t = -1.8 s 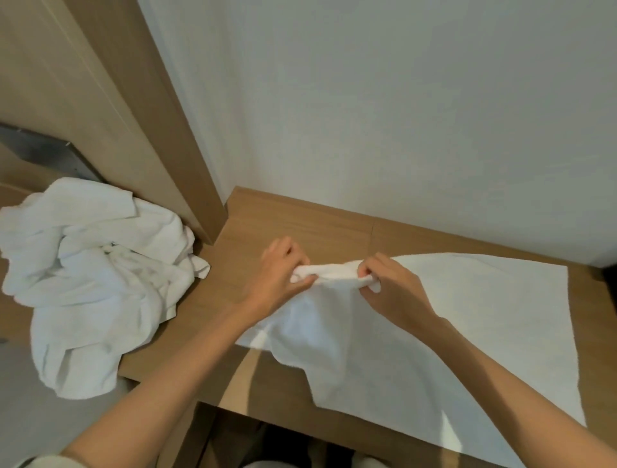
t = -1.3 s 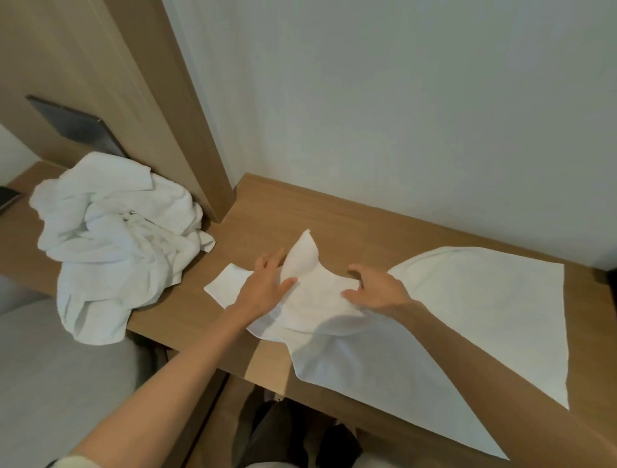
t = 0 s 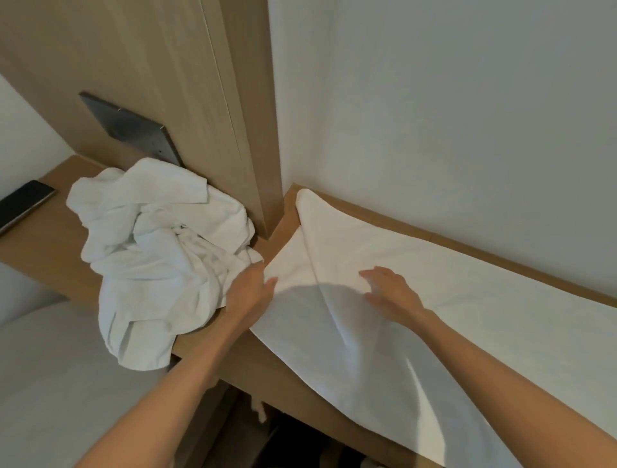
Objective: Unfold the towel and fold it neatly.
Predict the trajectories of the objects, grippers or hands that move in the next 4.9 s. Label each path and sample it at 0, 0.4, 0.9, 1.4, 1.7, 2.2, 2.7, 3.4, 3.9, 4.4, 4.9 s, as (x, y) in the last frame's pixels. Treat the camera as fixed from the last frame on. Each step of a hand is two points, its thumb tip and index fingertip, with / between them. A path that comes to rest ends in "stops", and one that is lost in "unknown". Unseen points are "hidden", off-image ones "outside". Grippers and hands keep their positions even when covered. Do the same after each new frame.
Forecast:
white towel: (415, 328) (485, 395) (590, 460) (535, 411) outside outside outside outside outside outside hidden
left hand: (274, 273)/(260, 260) (310, 257)/(309, 245) (584, 433)/(583, 400) (535, 460)/outside outside outside outside (496, 251)/(536, 245) outside outside unknown
right hand: (367, 295)/(361, 271) (440, 348)/(433, 330) outside outside outside outside outside unknown

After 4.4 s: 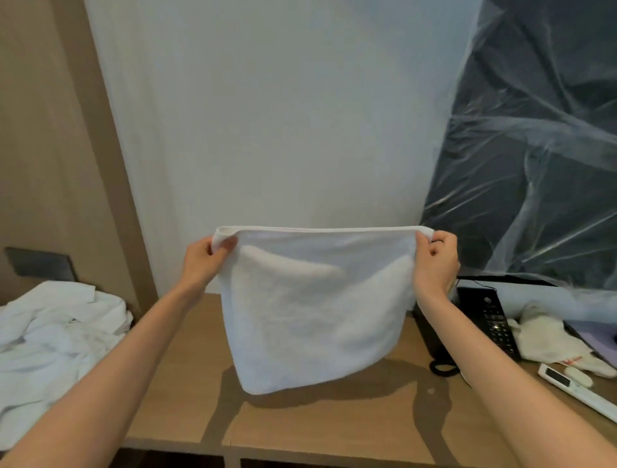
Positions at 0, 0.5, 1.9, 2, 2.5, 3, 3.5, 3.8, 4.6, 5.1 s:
white towel: (316, 299) (250, 359) (278, 378) (279, 367) (277, 364) (275, 377) (275, 381) stops
left hand: (233, 239)/(226, 257) (111, 266)/(123, 290) (224, 303)/(229, 299) (226, 298)/(231, 294) (216, 307)/(216, 309) (200, 384)/(213, 372) (204, 380)/(204, 361) (202, 389)/(204, 364) (196, 396)/(205, 390) (197, 402)/(203, 393)
right hand: (422, 233)/(425, 241) (382, 297)/(386, 306) (335, 310)/(337, 310) (336, 305)/(332, 306) (338, 319)/(339, 313) (339, 373)/(355, 371) (335, 383)/(346, 384) (342, 384)/(346, 380) (340, 388)/(341, 386) (339, 400)/(348, 389)

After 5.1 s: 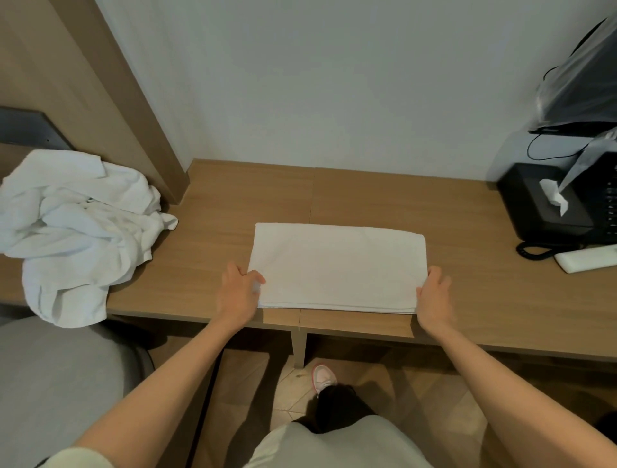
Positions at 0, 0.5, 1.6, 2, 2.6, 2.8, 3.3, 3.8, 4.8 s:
white towel: (339, 267) (338, 268) (338, 268) (338, 268) (338, 268) (338, 268) (336, 268) (329, 275) (323, 448)
left hand: (258, 287)/(262, 278) (328, 251)/(329, 226) (319, 254)/(315, 232) (279, 251)/(265, 230) (289, 258)/(283, 238) (286, 257)/(277, 236) (280, 258)/(276, 239) (265, 264)/(265, 244) outside/(198, 459)
right hand: (417, 288)/(427, 277) (349, 256)/(349, 233) (359, 256)/(360, 236) (386, 257)/(388, 237) (383, 267)/(392, 244) (387, 270)/(401, 247) (393, 272)/(404, 248) (398, 274)/(403, 251) (424, 400)/(418, 358)

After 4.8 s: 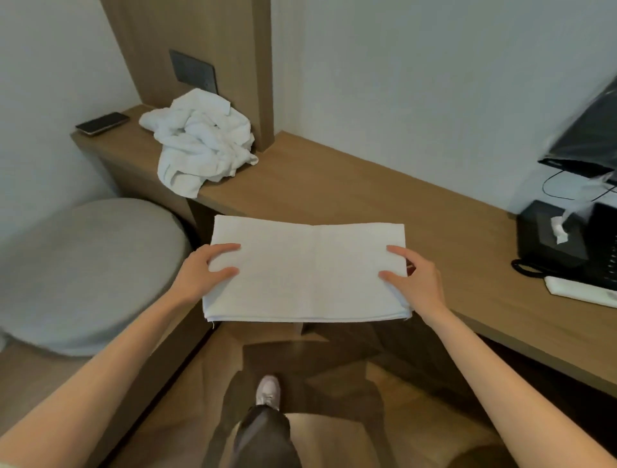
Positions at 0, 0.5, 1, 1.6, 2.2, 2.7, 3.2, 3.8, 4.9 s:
white towel: (308, 272) (188, 399) outside outside outside outside outside stops
left hand: (238, 266)/(240, 245) (83, 443)/(82, 409) outside outside outside outside outside outside outside
right hand: (380, 269)/(386, 246) (264, 356)/(265, 329) outside outside outside outside outside outside outside

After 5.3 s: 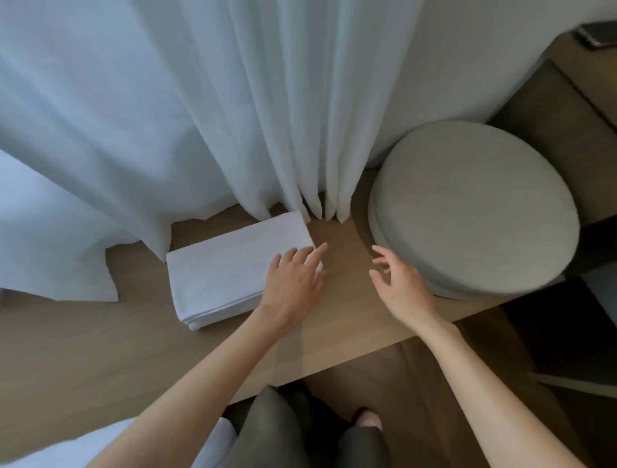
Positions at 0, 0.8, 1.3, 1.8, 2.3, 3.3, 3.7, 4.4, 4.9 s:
left hand: (322, 264)/(323, 235) outside outside outside outside unknown
right hand: (370, 268)/(372, 243) outside outside outside outside unknown

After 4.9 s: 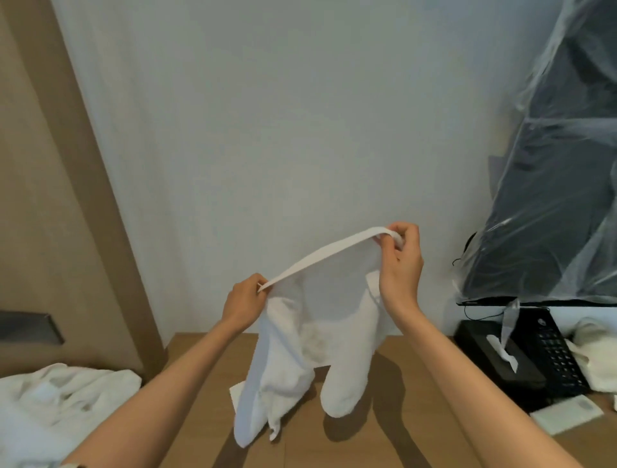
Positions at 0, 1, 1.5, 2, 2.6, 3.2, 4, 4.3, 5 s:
white towel: (313, 323) (267, 417) (275, 420) (253, 394) (231, 415) (228, 408) (186, 361) (204, 341) (195, 360)
left hand: (265, 286)/(267, 290) (243, 401)/(242, 383) (250, 429)/(248, 418) (251, 346)/(253, 338) (222, 344)/(225, 334) (222, 340)/(224, 326) (154, 247)/(160, 229) (116, 248)/(123, 231) (126, 244)/(135, 229)
right hand: (383, 232)/(385, 234) (334, 363)/(330, 370) (347, 415)/(364, 416) (290, 346)/(283, 351) (246, 359)/(250, 355) (249, 346)/(249, 346) (235, 346)/(229, 328) (247, 290)/(239, 279) (247, 354)/(257, 333)

